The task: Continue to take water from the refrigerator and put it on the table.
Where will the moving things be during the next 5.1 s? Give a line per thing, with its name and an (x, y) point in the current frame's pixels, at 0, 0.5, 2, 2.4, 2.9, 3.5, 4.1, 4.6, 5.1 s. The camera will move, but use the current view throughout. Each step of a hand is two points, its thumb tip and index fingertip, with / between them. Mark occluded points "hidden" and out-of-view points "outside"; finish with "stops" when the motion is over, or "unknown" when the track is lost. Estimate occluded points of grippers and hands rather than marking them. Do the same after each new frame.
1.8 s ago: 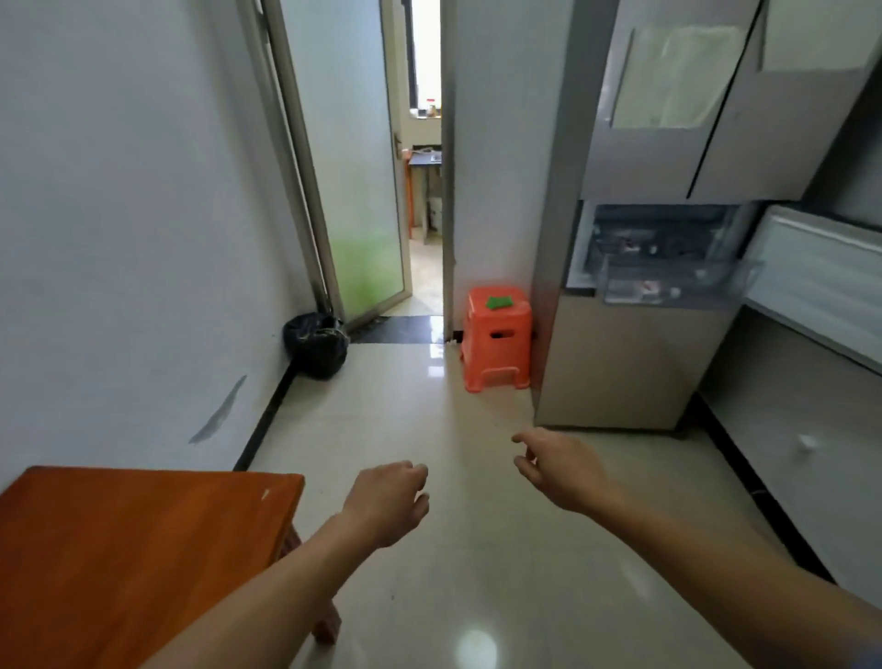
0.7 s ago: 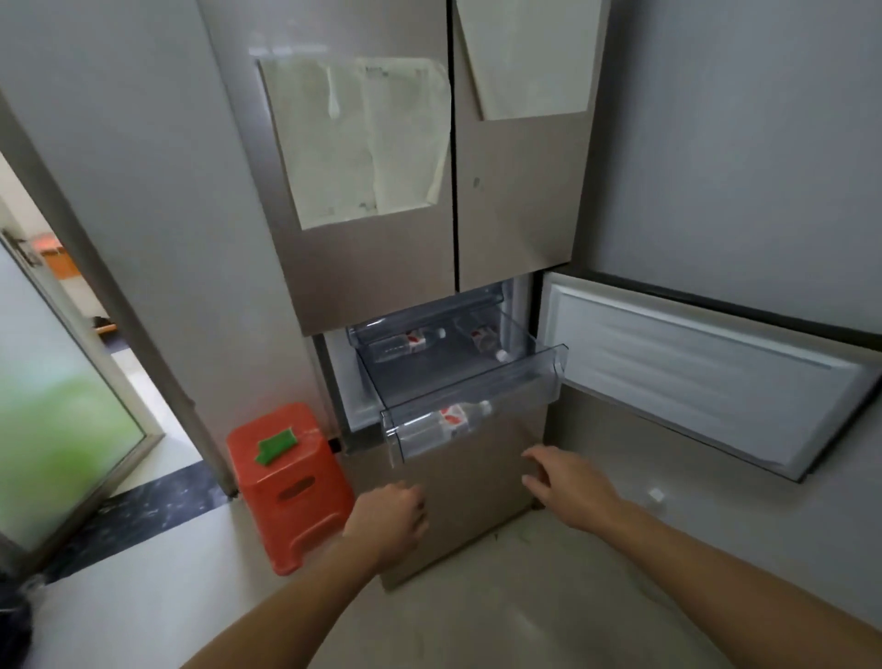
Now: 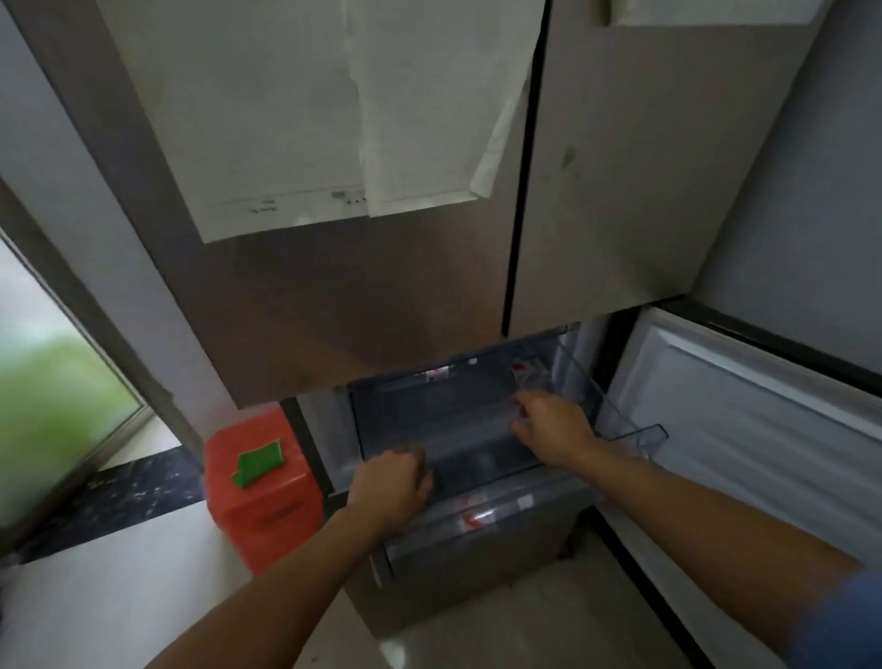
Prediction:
clear water bottle with red label: (529, 374) (523, 382) (465, 437) (452, 456) (446, 460) (446, 463) (407, 464) (399, 474) outside
clear water bottle with red label: (438, 372) (438, 372) (438, 372) (438, 372) (426, 378) (475, 433) (470, 406) (525, 424) outside
left hand: (431, 469)/(421, 469) (424, 458)/(408, 454) (442, 398)/(420, 415) (399, 429)/(399, 443) (393, 430)/(394, 445) (401, 429)/(395, 441) (408, 403)/(388, 413) (371, 428)/(357, 443) outside
right hand: (512, 421)/(516, 401) (511, 383)/(522, 360) (461, 458)/(441, 426) (470, 400)/(474, 400) (462, 388)/(465, 367) (536, 464)/(537, 453) (500, 390)/(507, 388) (518, 373)/(531, 368) outside

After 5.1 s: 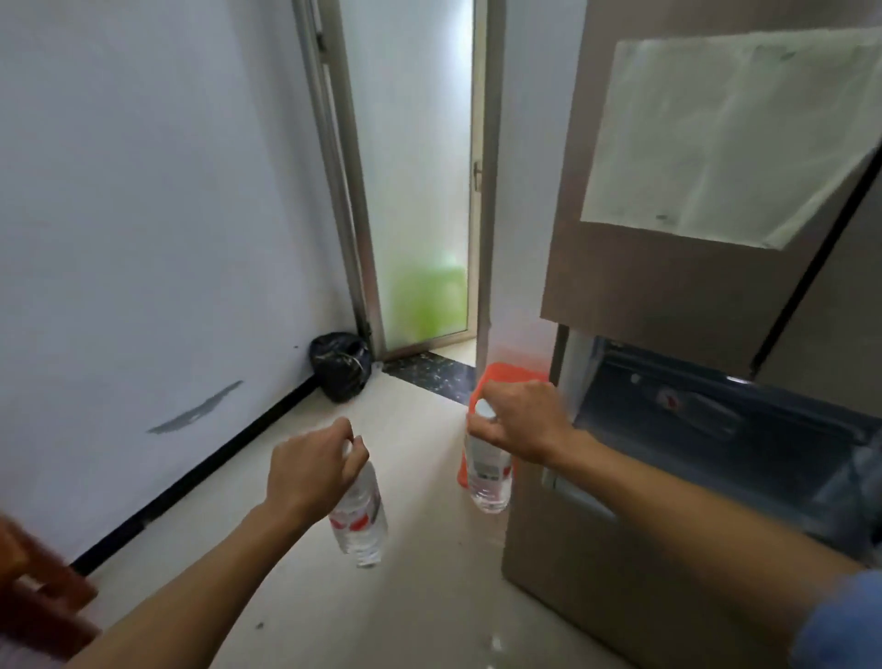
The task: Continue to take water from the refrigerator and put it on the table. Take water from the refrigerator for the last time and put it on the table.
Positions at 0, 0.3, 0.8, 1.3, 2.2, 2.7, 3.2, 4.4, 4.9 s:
clear water bottle with red label: (357, 508) (63, 644) outside outside outside outside outside hidden hidden
clear water bottle with red label: (488, 463) (239, 534) outside outside outside outside outside hidden hidden
clear plastic refrigerator drawer: (717, 476) (717, 476) (717, 476) (717, 476) (717, 476) (717, 476) (717, 476) (717, 476) (674, 465)
left hand: (360, 435)/(344, 449) (32, 574)/(10, 590) outside outside outside outside outside (448, 483)/(451, 478) (583, 464)/(593, 444)
right hand: (466, 410)/(494, 408) (194, 501)/(225, 471) outside outside outside outside outside (545, 589)/(568, 588) (698, 525)/(716, 488)

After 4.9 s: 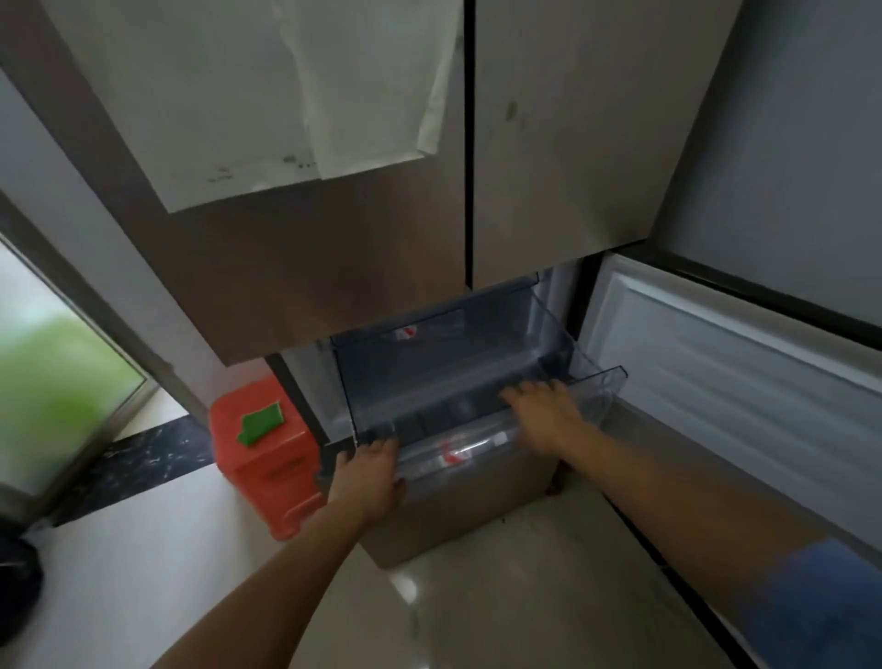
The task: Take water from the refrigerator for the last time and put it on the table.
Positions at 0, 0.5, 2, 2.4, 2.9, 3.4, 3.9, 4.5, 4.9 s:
clear water bottle with red label: (466, 450) (466, 450) (444, 433) (404, 451) (396, 452) (400, 446) (404, 446) (414, 443) (392, 453)
clear water bottle with red label: (425, 328) (425, 328) (425, 328) (425, 328) (426, 341) (480, 386) (495, 406) (533, 403) (507, 388)
clear plastic refrigerator drawer: (462, 393) (469, 399) (490, 398) stops
left hand: (406, 473)/(398, 442) (414, 499)/(406, 485) (469, 395)/(453, 379) (398, 405)/(377, 409) (382, 397)/(361, 394) (389, 399)/(371, 404) (387, 405)/(371, 417) (403, 400)/(384, 408) (326, 389)/(296, 415)
right hand: (518, 437)/(505, 393) (526, 448)/(525, 434) (526, 399)/(529, 397) (467, 396)/(460, 379) (459, 359)/(456, 320) (513, 422)/(511, 396) (436, 395)/(435, 375) (488, 406)/(488, 391) (459, 358)/(462, 334)

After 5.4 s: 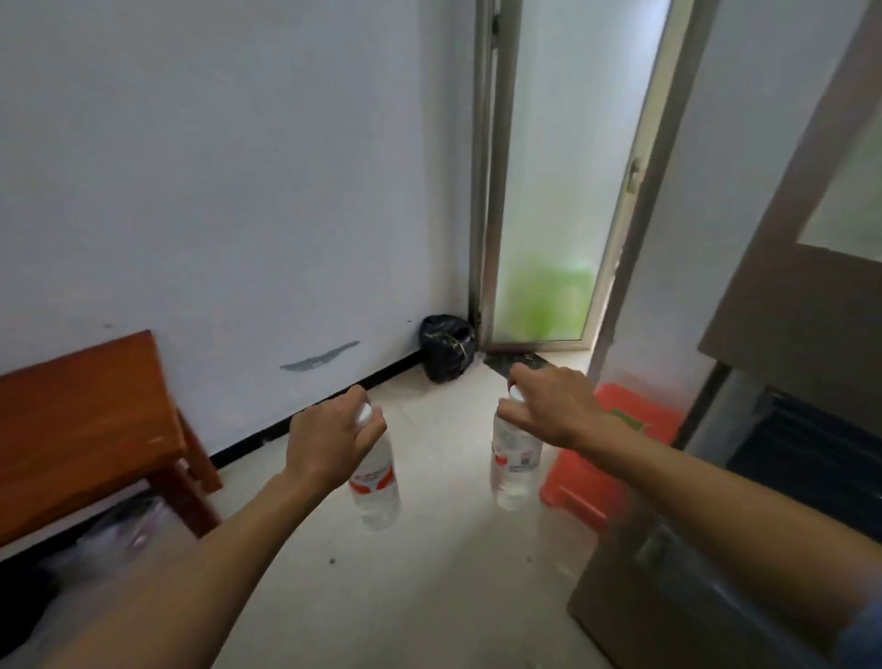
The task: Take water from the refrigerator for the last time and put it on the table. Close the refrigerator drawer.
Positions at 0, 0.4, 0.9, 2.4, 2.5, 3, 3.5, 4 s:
clear water bottle with red label: (372, 473) (122, 480) outside outside outside outside hidden hidden
clear water bottle with red label: (515, 455) (274, 418) (38, 465) outside outside outside hidden hidden
left hand: (383, 408)/(362, 417) (121, 441)/(100, 454) outside outside outside outside outside (183, 483)/(193, 473)
right hand: (498, 396)/(514, 380) (251, 393)/(264, 378) outside/(26, 431) outside outside outside outside (217, 585)/(254, 578)

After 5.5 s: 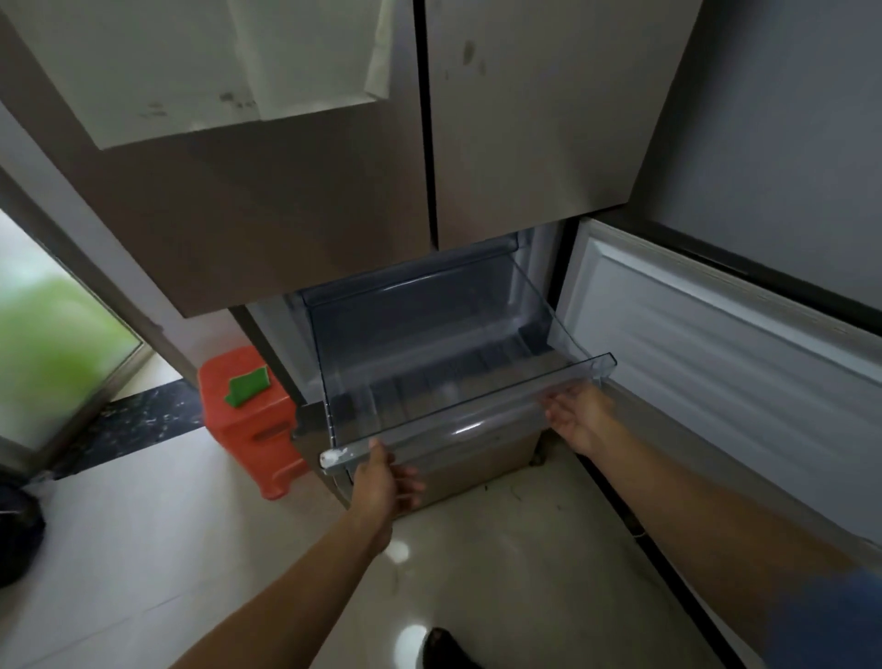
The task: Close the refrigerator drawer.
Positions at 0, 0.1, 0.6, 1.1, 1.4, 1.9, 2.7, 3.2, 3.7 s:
clear plastic refrigerator drawer: (448, 366) (446, 361) (431, 311) (421, 300) (420, 300) (406, 306) stops
refrigerator compartment door with white lining: (730, 372) (730, 372) (730, 372) (730, 372) (730, 372) (730, 372) (746, 405) (667, 469) (474, 417)
left hand: (375, 440)/(400, 454) (377, 432)/(406, 447) (372, 370)/(379, 363) (353, 314)/(367, 310) (365, 314)/(383, 315) (417, 353)/(420, 366) (593, 431)/(588, 445) (494, 489)/(492, 506) (325, 469)/(322, 462)
right hand: (573, 388)/(560, 389) (568, 383)/(558, 382) (524, 313)/(515, 314) (490, 272)/(475, 276) (495, 269)/(477, 279) (566, 281)/(563, 281) (798, 295)/(790, 308) (679, 344)/(679, 347) (483, 388)/(485, 353)

